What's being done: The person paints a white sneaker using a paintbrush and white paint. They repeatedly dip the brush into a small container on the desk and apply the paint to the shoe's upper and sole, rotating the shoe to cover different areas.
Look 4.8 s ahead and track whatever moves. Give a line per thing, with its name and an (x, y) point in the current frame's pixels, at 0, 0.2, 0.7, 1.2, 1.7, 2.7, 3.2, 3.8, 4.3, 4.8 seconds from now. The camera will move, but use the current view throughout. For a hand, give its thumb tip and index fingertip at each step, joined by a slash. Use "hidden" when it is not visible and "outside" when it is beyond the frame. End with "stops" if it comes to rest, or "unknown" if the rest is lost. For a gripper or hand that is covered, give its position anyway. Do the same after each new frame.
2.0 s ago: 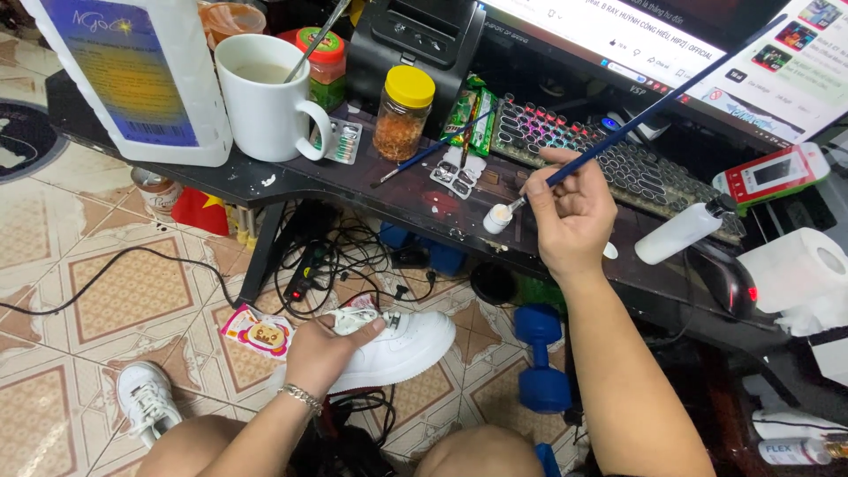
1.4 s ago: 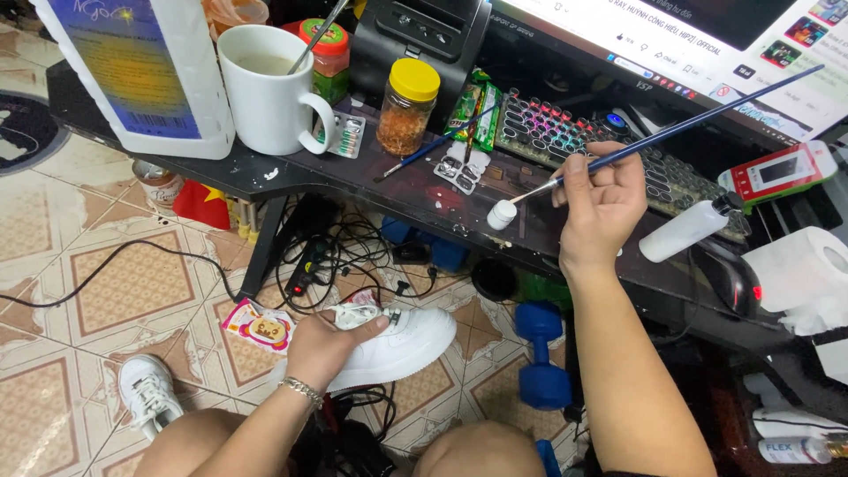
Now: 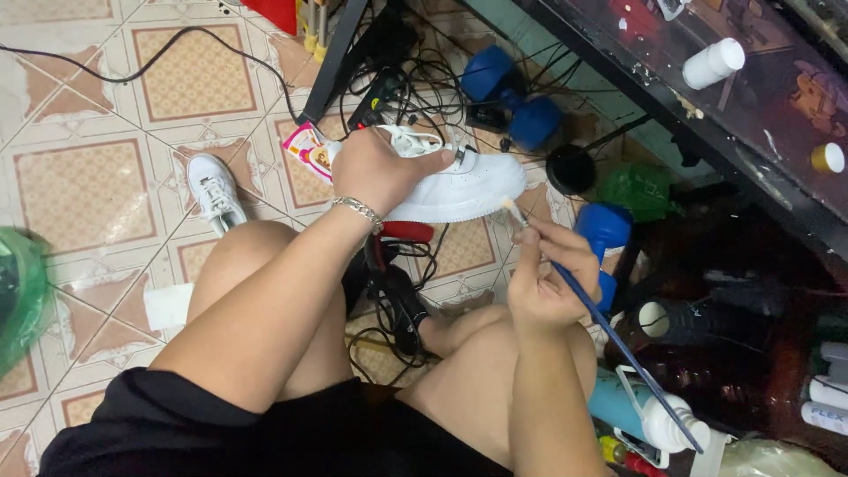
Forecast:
long blue-handled paintbrush: (600, 322) (594, 325) (602, 323) (593, 329) (591, 328) (594, 336) (514, 347) (526, 338) (581, 333) outside
left hand: (447, 163)/(398, 159) (447, 163)/(397, 161) (446, 163)/(392, 156) (446, 161)/(394, 157) (446, 160)/(396, 159) (446, 164)/(395, 160) (446, 163)/(396, 165) (448, 161)/(397, 175) (449, 165)/(397, 172) (427, 156)/(401, 170)
right hand: (531, 224)/(536, 251) (502, 230)/(511, 253) (526, 227)/(529, 249) (515, 228)/(525, 258) (508, 229)/(519, 255) (518, 234)/(513, 254) (450, 252)/(446, 268) (482, 261)/(474, 261) (519, 221)/(514, 240) outside

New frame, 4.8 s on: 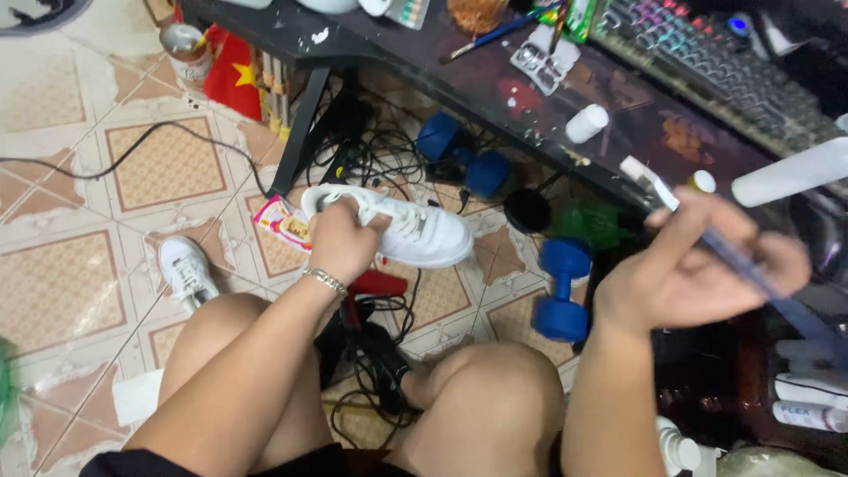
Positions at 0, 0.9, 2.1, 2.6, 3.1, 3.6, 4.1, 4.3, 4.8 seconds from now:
white sneaker: (392, 231) (404, 261) (393, 247) stops
long blue-handled paintbrush: (742, 265) (835, 12) (616, 335) (601, 353) (604, 357) (600, 364) (586, 360) (567, 372) (573, 370)
left hand: (385, 216)/(362, 230) (400, 238)/(386, 243) (387, 223)/(366, 229) stops
right hand: (708, 204)/(759, 232) (631, 78)/(676, 55) (532, 286)/(554, 304) (500, 289)/(512, 310) (497, 281)/(508, 301) (491, 296)/(503, 310) (501, 280)/(507, 305) (468, 291)/(479, 314) (473, 288)/(483, 316)

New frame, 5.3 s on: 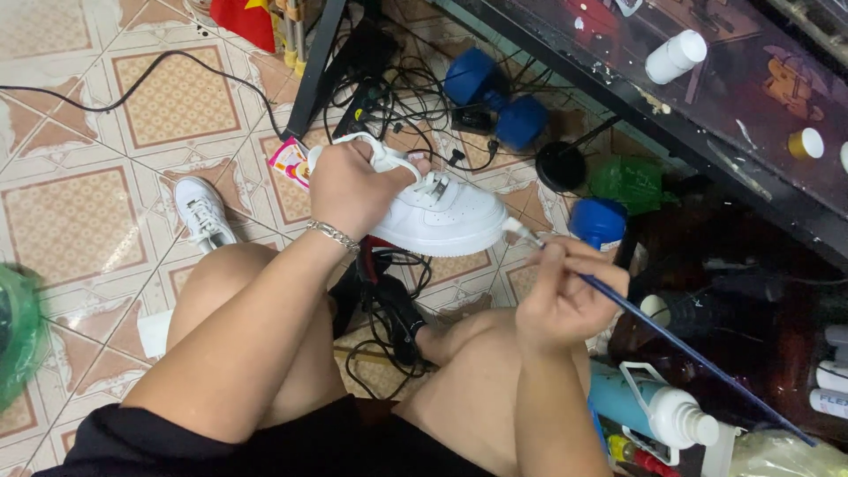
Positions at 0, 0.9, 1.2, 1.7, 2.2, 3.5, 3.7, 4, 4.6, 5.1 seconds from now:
white sneaker: (411, 204) (412, 206) (410, 206) (411, 209) (409, 204) (412, 202) (419, 206) (445, 215) (452, 217) (430, 220)
long blue-handled paintbrush: (659, 330) (661, 332) (654, 349) (647, 349) (610, 347) outside outside outside outside outside
left hand: (405, 174)/(381, 180) (405, 174)/(385, 183) (403, 179)/(383, 184) (403, 182)/(382, 184) (400, 181)/(379, 184) (408, 193)/(389, 187) (407, 206)/(393, 195) (438, 209)/(423, 198) (467, 200)/(446, 185) (430, 168)/(411, 190)
right hand: (555, 240)/(565, 263) (545, 247)/(556, 274) (523, 253)/(535, 283) (533, 258)/(546, 287) (518, 251)/(525, 274) outside outside outside outside outside

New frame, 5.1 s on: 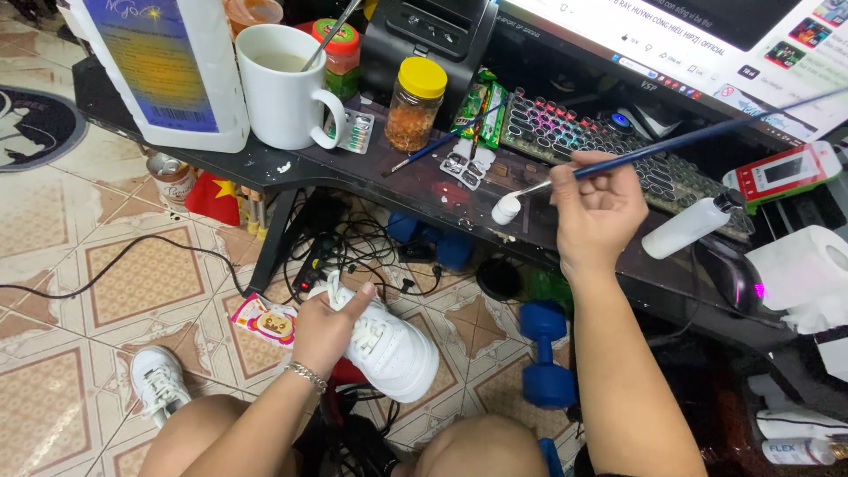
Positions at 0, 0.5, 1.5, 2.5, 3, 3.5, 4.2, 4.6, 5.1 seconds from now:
white sneaker: (378, 339) (359, 332) (352, 327) stops
long blue-handled paintbrush: (676, 142) (584, 335) (547, 405) (520, 424) (526, 405) (529, 393) (522, 403) (534, 395) (514, 430)
left hand: (370, 296)/(359, 317) (353, 285)/(348, 292) (349, 282)/(343, 289) (344, 281)/(328, 295) (349, 277)/(326, 293) (348, 278)/(347, 289) (353, 278)/(338, 293) stops
right hand: (557, 160)/(577, 153) (505, 309)/(526, 321) (451, 358)/(462, 377) (440, 375)/(457, 393) (440, 370)/(452, 382) (447, 373)/(467, 391) (432, 389)/(448, 403) (445, 371)/(460, 383) (433, 392)/(450, 403)

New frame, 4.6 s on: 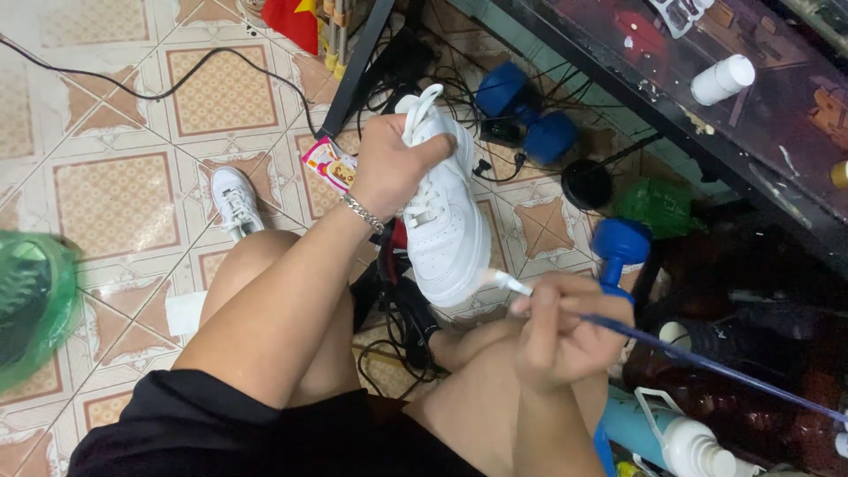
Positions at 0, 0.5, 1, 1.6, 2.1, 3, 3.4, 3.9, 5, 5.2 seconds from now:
white sneaker: (437, 201) (436, 204) (436, 204) (438, 212) (458, 223) (464, 239) (457, 229) (448, 204) (438, 207) (438, 209)
long blue-handled paintbrush: (665, 347) (628, 378) (627, 371) (643, 377) outside outside outside (642, 312) (611, 335) (620, 329)
left hand: (451, 142)/(425, 157) (448, 144)/(423, 159) (440, 146)/(421, 157) (441, 144)/(425, 157) (471, 205)/(445, 213) (473, 177)/(466, 200) (471, 157)/(443, 184) (468, 138)/(432, 160) stops
right hand: (547, 284)/(565, 304) (529, 304)/(551, 324) (541, 294)/(562, 317) (560, 289)/(583, 315) outside outside outside (558, 281)/(573, 288) (490, 290)/(511, 307) (512, 277)/(532, 300)

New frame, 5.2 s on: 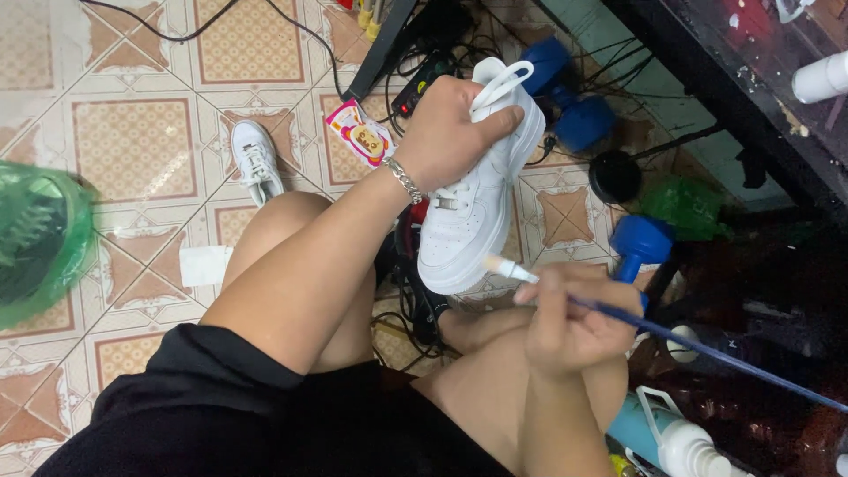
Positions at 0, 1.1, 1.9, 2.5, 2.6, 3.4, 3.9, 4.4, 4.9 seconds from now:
white sneaker: (474, 186) (484, 190) (486, 196) (481, 191) (477, 187) (471, 179) (471, 178) (481, 190) (495, 202)
long blue-handled paintbrush: (665, 333) (668, 318) (676, 313) (659, 328) (663, 318) (670, 358) (690, 343) (748, 365) outside
left hand: (519, 114)/(473, 134) (533, 125)/(481, 145) (537, 139)/(481, 151) (526, 124)/(472, 141) (524, 120)/(473, 139) (500, 98)/(460, 123) (500, 96)/(461, 121) (519, 115)/(484, 140) (511, 154)/(501, 159)
right hand: (550, 265)/(571, 291) (553, 257)/(565, 277) (565, 255)/(581, 274) (533, 280)/(551, 296) (541, 262)/(554, 279) (545, 288)/(567, 307) (564, 258)/(583, 284) (653, 266)/(653, 282) outside

